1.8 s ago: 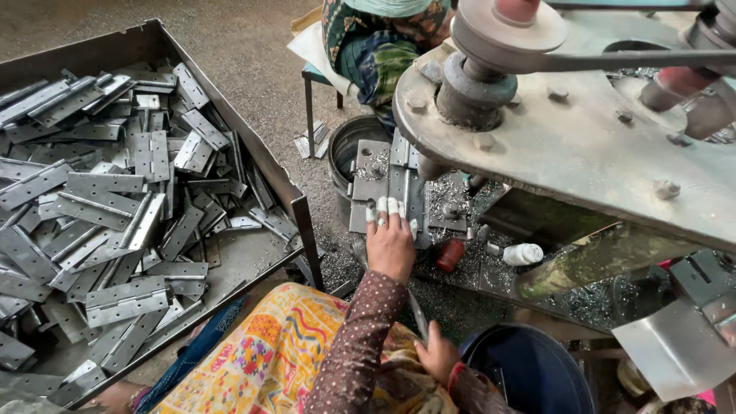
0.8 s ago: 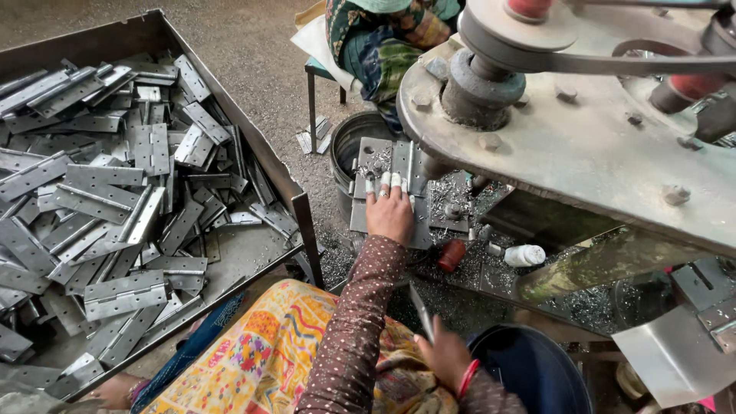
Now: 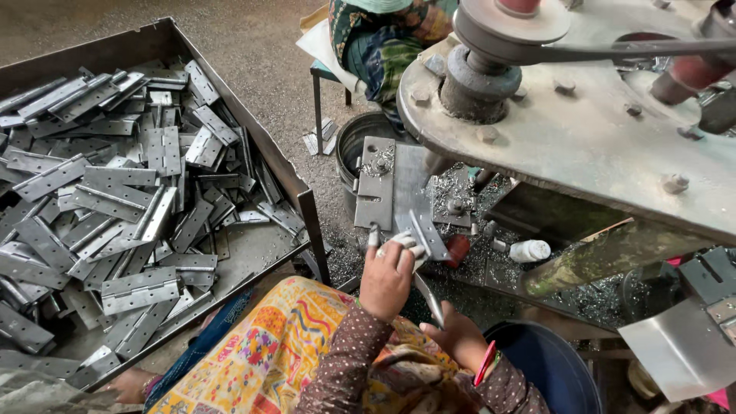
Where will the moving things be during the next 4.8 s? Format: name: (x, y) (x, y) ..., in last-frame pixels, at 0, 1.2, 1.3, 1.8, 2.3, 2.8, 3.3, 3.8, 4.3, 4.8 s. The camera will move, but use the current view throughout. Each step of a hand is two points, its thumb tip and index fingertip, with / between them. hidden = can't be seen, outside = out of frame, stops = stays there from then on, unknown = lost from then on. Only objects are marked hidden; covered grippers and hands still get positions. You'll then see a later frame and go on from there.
bent metal lever handle: (432, 304) (424, 311) (425, 306) (423, 312) (422, 314) (424, 314) (449, 302) (449, 303) (436, 303) (437, 303)
steel hinge: (425, 236) (412, 207) (413, 206) (410, 197) (413, 183) (414, 172) stops
steel hinge: (140, 291) (140, 291) (140, 291) (140, 291) (140, 291) (140, 291) (140, 291) (136, 301) (302, 238) (413, 219)
left hand: (410, 257)/(412, 248) (410, 235)/(404, 217) (409, 237)/(404, 223) (405, 226)/(400, 212) (408, 217)/(404, 207) (409, 205)/(406, 193) (241, 265)/(213, 255) (151, 294)/(131, 294) (272, 251)/(264, 235) (419, 245)/(409, 229)

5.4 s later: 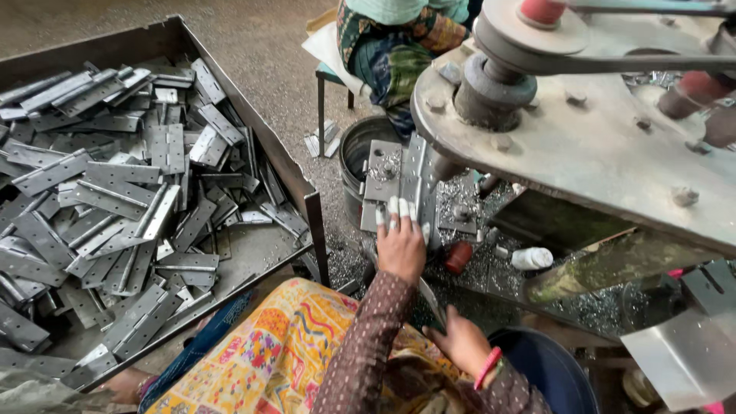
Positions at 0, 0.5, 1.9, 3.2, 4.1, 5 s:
bent metal lever handle: (434, 306) (432, 308) (433, 305) (422, 316) (425, 316) (426, 308)
steel hinge: (416, 213) (416, 198) (422, 244) (417, 216) (408, 198) (412, 186)
left hand: (414, 234)/(408, 223) (415, 229)/(410, 217) (413, 265)/(414, 248) (415, 248)/(409, 231) (410, 224)/(403, 215) (408, 225)/(404, 215)
right hand: (429, 335)/(450, 319) (427, 335)/(449, 319) (423, 329)/(440, 322) (417, 343)/(438, 322) (419, 333)/(435, 321) (422, 335)/(441, 321)

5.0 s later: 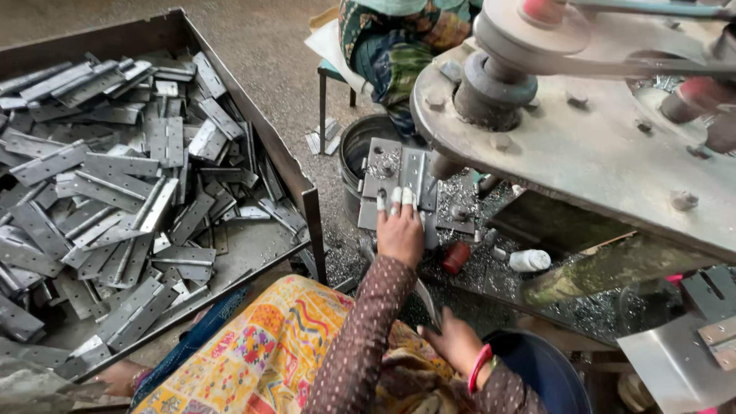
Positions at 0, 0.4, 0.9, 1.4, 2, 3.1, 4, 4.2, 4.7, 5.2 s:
bent metal lever handle: (429, 304) (427, 313) (449, 302) (447, 300) (438, 306) (433, 304) (430, 311) (432, 308) stops
steel hinge: (137, 314) (137, 314) (137, 314) (135, 325) (406, 219) (422, 211) (420, 201) (419, 200) (423, 186) (424, 174)
left hand: (413, 219)/(410, 209) (415, 210)/(414, 199) (191, 290)/(174, 281) (136, 328)/(140, 319) (413, 253)/(405, 222) (418, 247)/(414, 231) (418, 232)/(414, 220) (416, 232)/(412, 226) (421, 221)/(417, 214) (416, 211)/(413, 205)

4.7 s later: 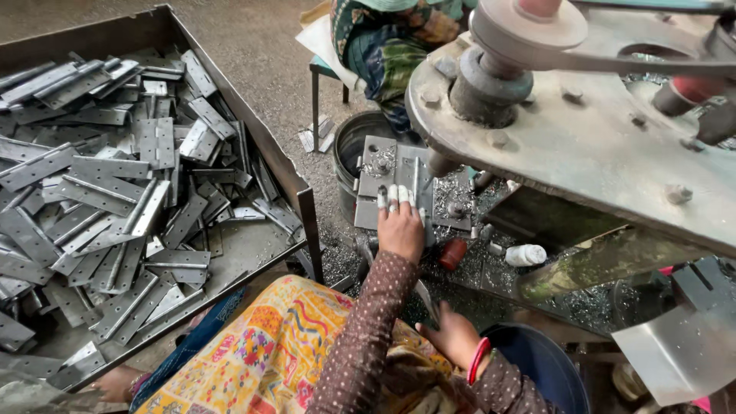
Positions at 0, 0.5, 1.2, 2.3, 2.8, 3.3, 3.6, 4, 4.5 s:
steel hinge: (414, 186) (414, 174) (418, 229) (416, 218) (415, 212) (412, 200) (416, 186) (411, 175) (412, 168)
left hand: (413, 221)/(409, 214) (407, 211)/(405, 205) (410, 264)/(408, 242) (412, 240)/(401, 221) (414, 237)/(405, 220) (408, 232)/(403, 216) (414, 214)/(408, 198) (406, 215)/(403, 208) (376, 242)/(372, 223)

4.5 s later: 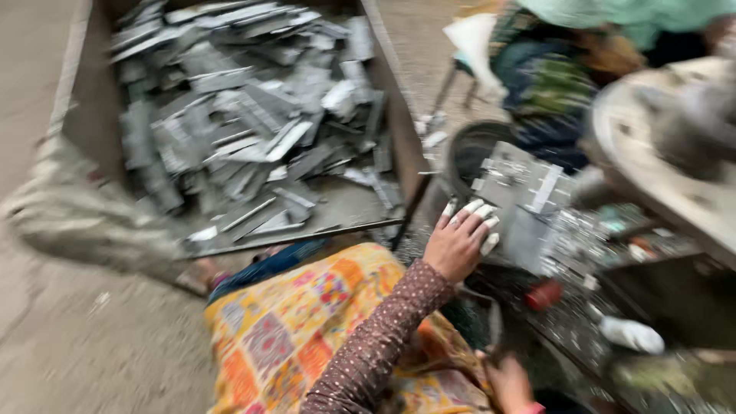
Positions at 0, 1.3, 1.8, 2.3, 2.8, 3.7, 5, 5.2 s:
bent metal lever handle: (495, 328) (513, 330) (501, 325) (481, 325) (486, 325) (494, 319) stops
steel hinge: (250, 217) (251, 222) (497, 221) (528, 224) (530, 210) (544, 192) (518, 214) (503, 209)
left hand: (482, 239)/(485, 218) (253, 234)/(249, 209) (504, 250)/(486, 228) (521, 245)/(518, 225) (519, 228)/(517, 214) (521, 224)/(520, 219) (525, 240)/(529, 223) (505, 244)/(499, 217)
right hand: (480, 347)/(495, 345) (490, 350)/(510, 342) (485, 345)/(507, 345) (471, 345)/(494, 336) (475, 344)/(502, 338) stops

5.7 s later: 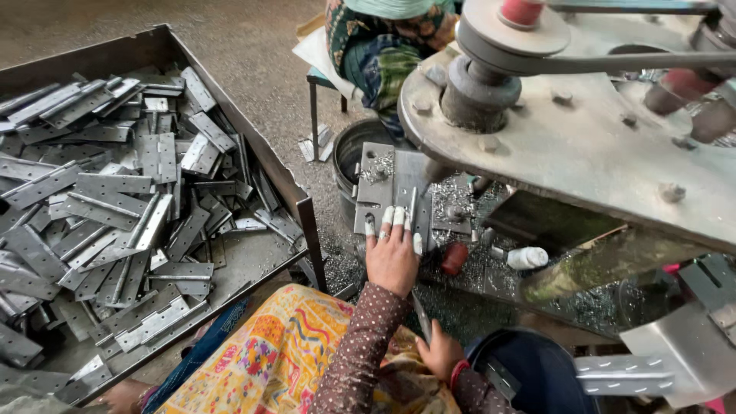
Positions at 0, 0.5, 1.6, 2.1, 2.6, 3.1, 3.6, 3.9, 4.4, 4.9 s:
bent metal lever handle: (422, 319) (420, 316) (424, 314) (425, 314) (444, 302) (449, 304) (437, 303) (435, 307) (427, 311) (426, 302)
steel hinge: (412, 215) (405, 198) (409, 176) stops
steel hinge: (148, 221) (148, 221) (148, 221) (148, 221) (148, 221) (161, 237) (246, 273) (405, 247) (409, 213) (407, 213)
left hand: (410, 242)/(403, 225) (405, 223)/(399, 211) (405, 207)/(402, 200) (411, 207)/(407, 203) (225, 253)/(207, 237) (147, 258)/(139, 251) (242, 292)/(243, 278) (404, 276)/(406, 259) (408, 248)/(402, 230) (409, 248)/(399, 232)
right hand: (417, 334)/(435, 314) (419, 337)/(437, 317) (420, 337)/(435, 319) (418, 333)/(435, 321) (433, 329)/(444, 317) (433, 325)/(447, 317) (431, 328)/(445, 319) (425, 327)/(443, 320) stops

